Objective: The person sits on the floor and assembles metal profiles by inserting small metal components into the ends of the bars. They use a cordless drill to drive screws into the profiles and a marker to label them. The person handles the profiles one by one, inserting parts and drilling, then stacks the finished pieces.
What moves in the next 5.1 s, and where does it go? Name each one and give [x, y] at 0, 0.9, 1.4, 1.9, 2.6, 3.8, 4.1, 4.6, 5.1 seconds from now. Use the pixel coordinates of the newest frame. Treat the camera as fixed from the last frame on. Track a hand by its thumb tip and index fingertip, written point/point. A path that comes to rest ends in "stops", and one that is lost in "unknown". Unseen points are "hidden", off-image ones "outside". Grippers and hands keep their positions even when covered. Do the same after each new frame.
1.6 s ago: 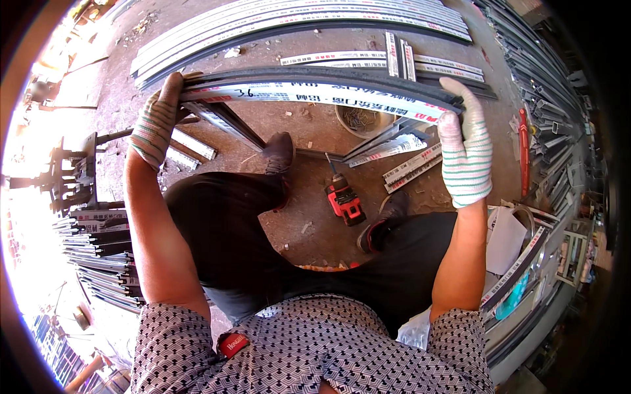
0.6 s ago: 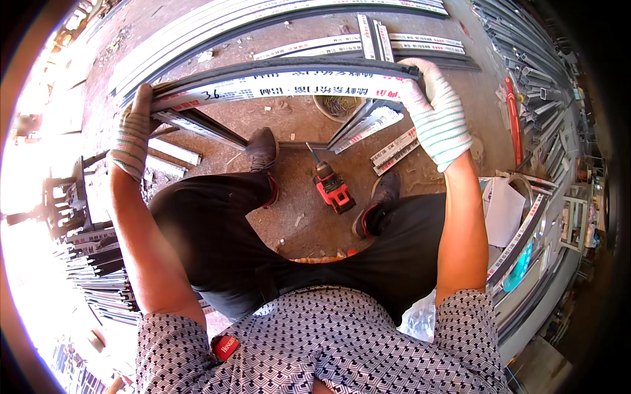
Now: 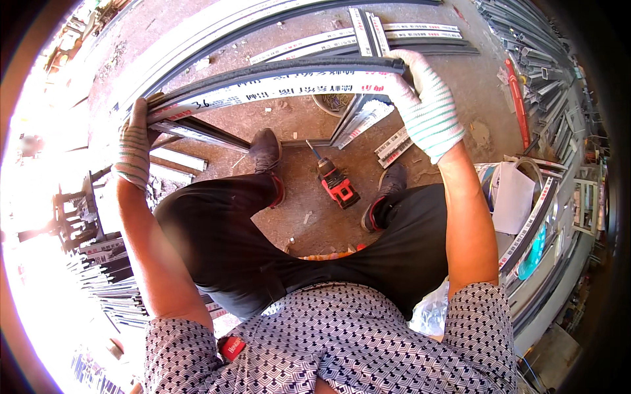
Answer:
rectangular metal window frame: [271, 83] [266, 82] [272, 85] [262, 94] [266, 88] [253, 93] [248, 86] [253, 93] [172, 100]
left hand: [142, 98]/[160, 100] [353, 101]/[355, 100] [355, 92]/[361, 98] [340, 102]/[346, 111] [151, 99]/[163, 96] [145, 109]/[163, 102] [142, 112]/[158, 105] [136, 116]/[156, 107] [126, 191]/[107, 183]
right hand: [382, 76]/[382, 57] [380, 73]/[380, 53] [381, 79]/[382, 59] [380, 89]/[377, 68] [406, 70]/[389, 54] [362, 69]/[350, 75] [358, 68]/[344, 73] [353, 65]/[348, 66] outside

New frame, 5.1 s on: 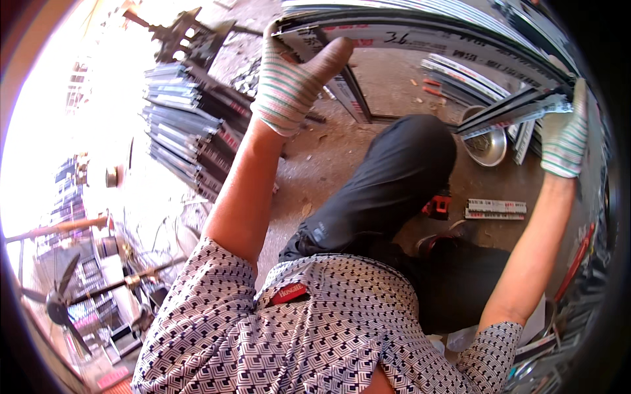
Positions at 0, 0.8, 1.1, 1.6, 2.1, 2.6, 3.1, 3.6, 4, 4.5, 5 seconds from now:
rectangular metal window frame: [434, 37] [200, 101] [184, 155] [197, 212] [185, 202] [197, 188] [185, 183] [177, 164] [169, 183] hidden hidden
left hand: [352, 46]/[318, 25] [101, 163]/[108, 146] [92, 174]/[104, 166] [136, 167]/[146, 167] [179, 205]/[184, 205] [266, 228]/[252, 220] [242, 219]/[231, 212] [233, 215]/[221, 210] [273, 212]/[273, 216] [375, 27]/[374, 29] [460, 144]/[465, 136]
right hand: [574, 82]/[554, 64] [378, 37]/[358, 21] [287, 146]/[280, 119] [260, 256]/[264, 237] [236, 238]/[244, 223] [223, 229]/[227, 212] [269, 219]/[269, 200] [270, 223]/[268, 205] [345, 218]/[347, 213] [500, 206]/[494, 204] [468, 209]/[469, 221]

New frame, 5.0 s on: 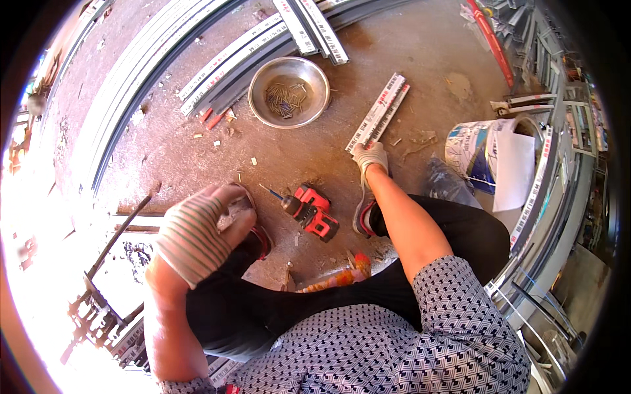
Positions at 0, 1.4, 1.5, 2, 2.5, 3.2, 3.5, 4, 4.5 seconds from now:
short metal profile with red marking: [375, 111] [380, 119] [384, 117] [371, 101] [316, 76] [247, 69] [226, 77] [185, 113] [189, 101]
short metal profile with white film: [386, 116] [390, 124] [396, 122] [384, 103] [325, 80] [287, 63] [340, 42] [388, 65] [402, 88]
left hand: [241, 216]/[238, 193] [234, 212]/[223, 186] [235, 212]/[222, 185] [240, 204]/[227, 180] [301, 142]/[279, 127] [259, 95]/[288, 91] [205, 93]/[242, 93] [125, 113]/[190, 106] [152, 111]/[200, 99]
right hand: [357, 143]/[371, 146] [363, 147]/[365, 136] [366, 148]/[368, 137] [368, 146]/[365, 134] [326, 156]/[333, 117] [325, 126]/[321, 131] [365, 79]/[351, 88] [393, 78]/[396, 79] [410, 88]/[424, 91]

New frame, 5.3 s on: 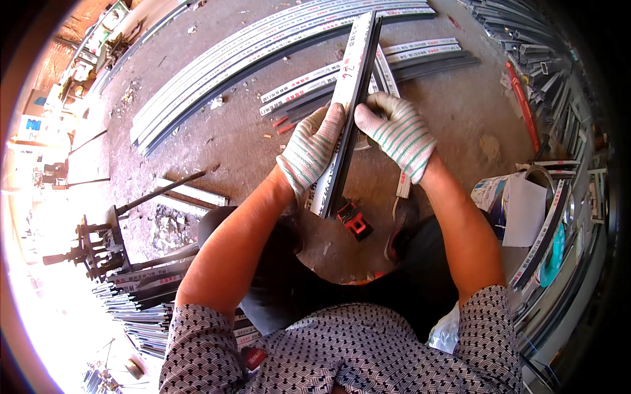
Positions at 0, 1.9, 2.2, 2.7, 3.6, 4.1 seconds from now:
short metal profile with red marking: [347, 110] [344, 125] [344, 127] [344, 127] [346, 128] [316, 105]
left hand: [338, 101]/[358, 118] [342, 100]/[360, 140] [341, 101]/[359, 141] [340, 104]/[357, 134] [363, 120]/[362, 142] [305, 84]/[334, 98]
right hand: [354, 111]/[353, 113] [352, 104]/[355, 116] [351, 104]/[354, 113] [349, 101]/[352, 116] [354, 95]/[350, 113] [459, 144]/[445, 148]

